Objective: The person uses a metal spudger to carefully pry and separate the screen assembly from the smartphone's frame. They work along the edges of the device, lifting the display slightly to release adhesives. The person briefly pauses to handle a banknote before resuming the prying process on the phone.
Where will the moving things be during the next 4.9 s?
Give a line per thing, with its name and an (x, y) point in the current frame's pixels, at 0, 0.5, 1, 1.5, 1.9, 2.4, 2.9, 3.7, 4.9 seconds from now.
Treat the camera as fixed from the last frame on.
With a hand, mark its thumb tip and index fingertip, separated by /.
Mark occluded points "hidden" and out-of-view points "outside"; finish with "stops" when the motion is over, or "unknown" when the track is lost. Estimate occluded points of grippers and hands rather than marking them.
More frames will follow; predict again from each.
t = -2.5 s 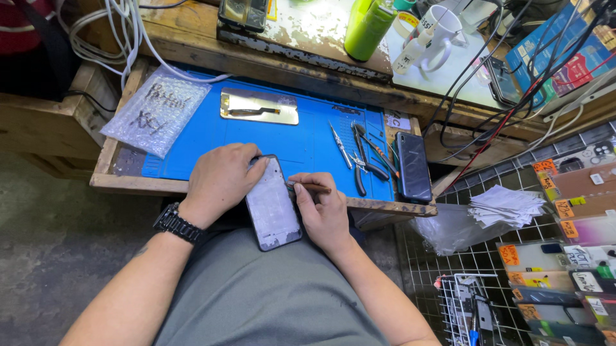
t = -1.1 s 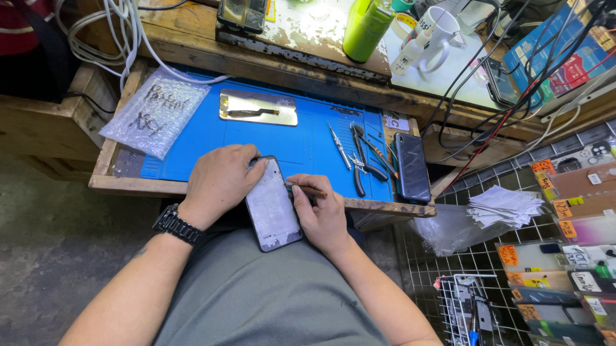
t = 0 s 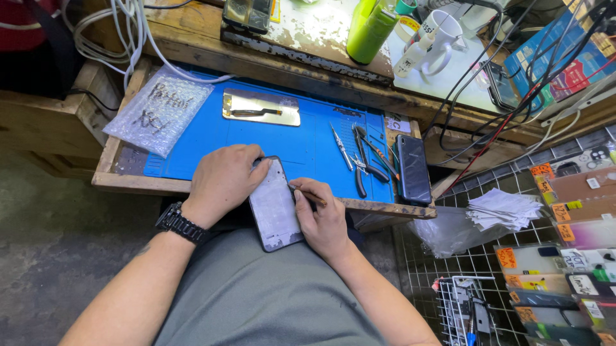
brown-handled metal spudger: (310, 196) (307, 199) (306, 202) (311, 207) (316, 215) (318, 220) (321, 228) (330, 242) (334, 238)
right hand: (297, 193)/(302, 186) (294, 196)/(297, 184) (295, 200)/(300, 189) (299, 205)/(303, 197) (303, 214)/(307, 205) (307, 219)/(309, 209) (308, 225)/(310, 216) (315, 239)/(321, 230) (319, 237)/(324, 230)

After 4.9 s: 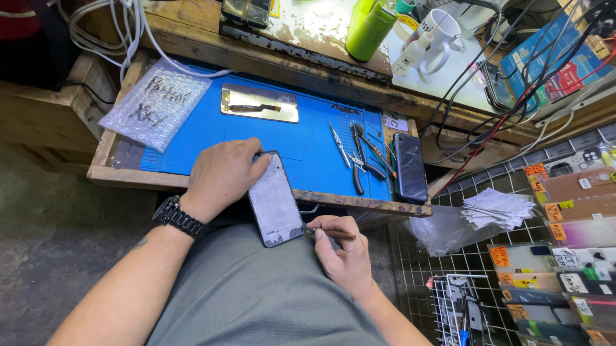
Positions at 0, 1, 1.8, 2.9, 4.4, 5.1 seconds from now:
smartphone frame with gray interior: (274, 200) (273, 201) (273, 202) (270, 203) (271, 176) (280, 183)
brown-handled metal spudger: (332, 234) (332, 234) (334, 231) (327, 234) (353, 215) (347, 173)
left hand: (270, 158)/(256, 156) (272, 159)/(255, 161) (273, 159)/(256, 159) (273, 159)/(256, 161) (249, 135)/(236, 142) (250, 163)/(238, 155)
right hand: (318, 232)/(323, 225) (318, 233)/(322, 229) (319, 232)/(326, 226) (311, 236)/(319, 233) (340, 213)/(345, 206) (333, 173)/(328, 170)

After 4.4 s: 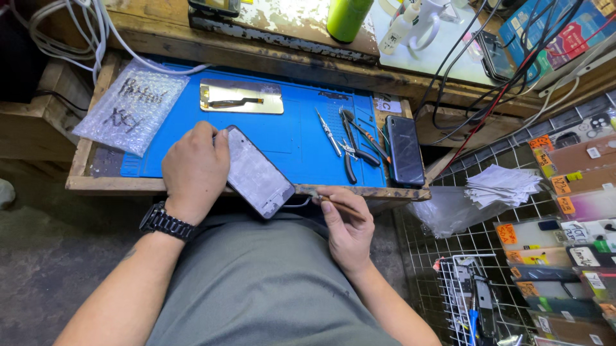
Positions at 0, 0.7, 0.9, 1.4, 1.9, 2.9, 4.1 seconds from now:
smartphone frame with gray interior: (254, 173) (260, 178) (261, 181) (262, 184) (271, 184) (267, 184) (265, 185)
brown-handled metal spudger: (340, 207) (333, 163) (332, 163) (328, 163) (323, 167) stops
left hand: (226, 133)/(214, 140) (228, 162)/(216, 155) (229, 169)/(218, 164) (233, 169)/(214, 174) (280, 204)/(273, 176) stops
right hand: (326, 206)/(331, 197) (318, 164)/(313, 161) (317, 163)/(314, 160) (316, 164)/(311, 161) (313, 167)/(310, 163) stops

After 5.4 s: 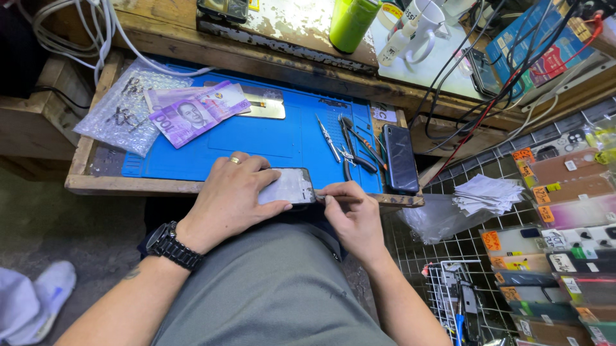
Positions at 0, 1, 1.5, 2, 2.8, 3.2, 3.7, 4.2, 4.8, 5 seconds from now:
smartphone frame with gray interior: (277, 186) (288, 175) stops
brown-handled metal spudger: (340, 198) (348, 185) hidden hidden hidden hidden hidden hidden hidden hidden
purple 100-peso banknote: (198, 115) (198, 115) (198, 115) (198, 115) (232, 90) (246, 72) (282, 108) (335, 100) (292, 101) (307, 85)
purple 100-peso banknote: (173, 97) (173, 97) (173, 97) (173, 97) (232, 77) (257, 69) (278, 119) (254, 106) (269, 125) (268, 133)
left hand: (286, 207)/(277, 179) (220, 251)/(214, 246) (208, 241)/(201, 239) (206, 221)/(204, 213) (205, 105)/(204, 101) (233, 78)/(241, 71) (257, 103)/(261, 100) (238, 107)/(248, 101) (246, 93)/(260, 97) (262, 104)/(262, 88)
right hand: (328, 198)/(326, 192) (336, 174)/(337, 160) (305, 170)/(316, 152) (305, 167)/(316, 148) (306, 167)/(317, 150) (310, 145)/(313, 131) (277, 106)/(276, 91) (330, 96)/(327, 86) (301, 98)/(301, 87) (304, 94)/(297, 95)

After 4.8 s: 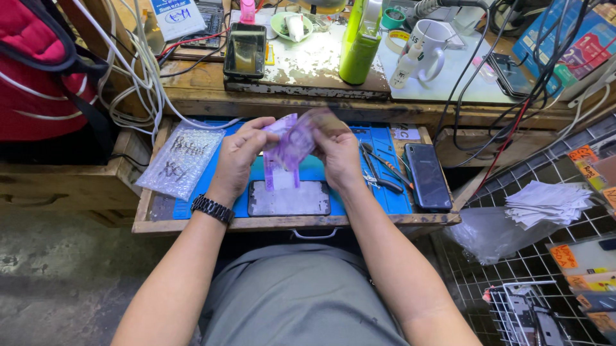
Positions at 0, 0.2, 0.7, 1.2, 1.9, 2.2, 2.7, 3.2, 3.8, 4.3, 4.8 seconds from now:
purple 100-peso banknote: (300, 137) (310, 122) (285, 140) (305, 153) (290, 151) (289, 151) (289, 160) (290, 145) (280, 145) (285, 141) (288, 145)
purple 100-peso banknote: (281, 161) (279, 169) (274, 181) (274, 156) (283, 156) hidden hidden hidden hidden hidden hidden
left hand: (264, 137)/(277, 138) (278, 144)/(277, 131) (279, 148)/(277, 145) (268, 143)/(264, 121) (282, 150)/(285, 142) (282, 155)/(288, 144) (269, 150)/(279, 132) (283, 144)/(285, 131) (273, 138)/(270, 139) (273, 140)/(273, 123) (272, 142)/(267, 117)
right hand: (316, 132)/(314, 123) (317, 129)/(311, 130) (292, 154)/(293, 126) (307, 143)/(302, 136) (295, 143)/(297, 132) (298, 148)/(295, 145) (291, 155)/(285, 145) (296, 146)/(296, 135) (293, 153)/(300, 130) (294, 158)/(303, 129) (297, 165)/(296, 126)

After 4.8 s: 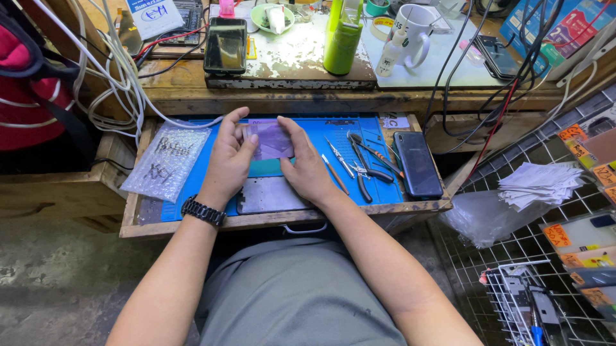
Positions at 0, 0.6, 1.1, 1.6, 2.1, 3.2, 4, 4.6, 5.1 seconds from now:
left hand: (257, 136)/(250, 110) (253, 131)/(254, 127) (254, 132)/(254, 128) (260, 137)/(259, 126) (257, 135)/(260, 126) (252, 132)/(264, 132) (256, 138)/(256, 132) (259, 135)/(261, 128) (259, 135)/(259, 127)
right hand: (284, 158)/(281, 118) (269, 163)/(282, 117) (284, 145)/(285, 131) (284, 143)/(287, 140) (289, 137)/(287, 136) (281, 146)/(286, 141) (286, 141)/(287, 136) (287, 142)/(291, 128) (287, 140)/(290, 128)

